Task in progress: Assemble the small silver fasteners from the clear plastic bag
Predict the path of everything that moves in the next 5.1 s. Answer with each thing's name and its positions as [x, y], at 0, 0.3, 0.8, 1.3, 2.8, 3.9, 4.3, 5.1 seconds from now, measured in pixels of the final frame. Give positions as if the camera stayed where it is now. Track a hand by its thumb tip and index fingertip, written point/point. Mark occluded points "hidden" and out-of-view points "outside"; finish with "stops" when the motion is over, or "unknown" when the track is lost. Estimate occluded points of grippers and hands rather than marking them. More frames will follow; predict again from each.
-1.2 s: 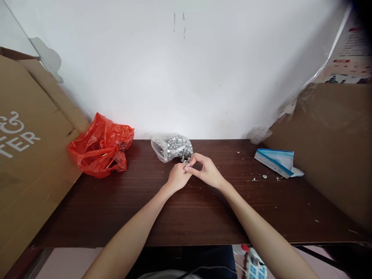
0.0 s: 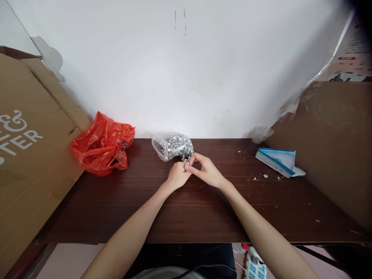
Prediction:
right hand: [186, 168]/[189, 166] [186, 168]/[186, 165] [187, 166]/[191, 167] [187, 168]/[188, 166] [193, 172]/[192, 169] [188, 168]/[188, 167] [188, 167]/[188, 167] [188, 171]/[189, 168]

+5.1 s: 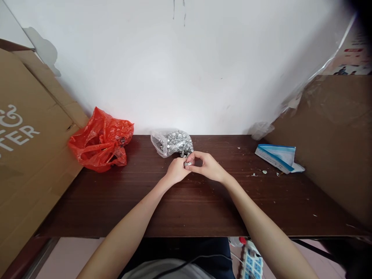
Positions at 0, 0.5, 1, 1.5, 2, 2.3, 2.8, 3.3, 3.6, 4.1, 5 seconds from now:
small silver bolt with nut: [187, 164] [193, 154] stops
left hand: [191, 168]/[191, 169] [194, 160]/[193, 155] stops
right hand: [187, 167]/[188, 164] [193, 157]/[194, 154] [193, 157]/[193, 154] [193, 156]/[193, 153] [192, 157]/[192, 153] [193, 158]/[193, 155] [196, 159]/[192, 159] [193, 159]/[190, 155] [193, 157]/[191, 155] [194, 158]/[191, 155] [191, 154]/[193, 153]

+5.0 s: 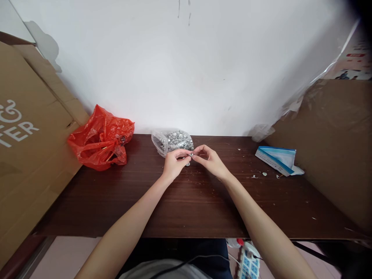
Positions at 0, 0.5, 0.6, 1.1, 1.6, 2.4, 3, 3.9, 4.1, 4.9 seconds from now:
left hand: [193, 158]/[192, 154] [192, 158]/[192, 155] [192, 158]/[193, 155] [192, 158]/[192, 156] [192, 158]/[192, 156] [193, 160]/[192, 155] [185, 157]/[187, 154] [189, 155]/[190, 150] stops

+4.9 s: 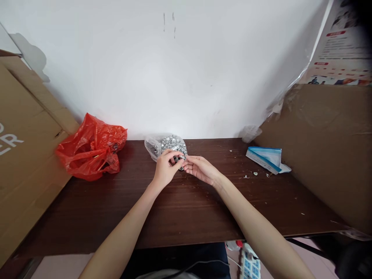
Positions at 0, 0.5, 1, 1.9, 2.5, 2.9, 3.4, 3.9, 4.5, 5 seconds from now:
left hand: [182, 160]/[184, 156] [183, 159]/[183, 155] [182, 159]/[182, 156] [182, 161]/[184, 156] [181, 160]/[183, 157] [181, 162]/[183, 158] [180, 162]/[181, 159] [178, 163]/[180, 160] [179, 165]/[181, 164] [181, 161]/[183, 159]

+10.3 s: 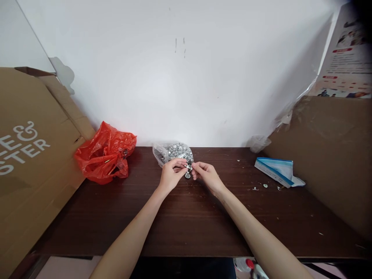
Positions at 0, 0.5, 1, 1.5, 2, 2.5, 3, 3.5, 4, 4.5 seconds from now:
right hand: [192, 164]/[192, 169] [190, 172]/[190, 166] [192, 168]/[191, 166] stops

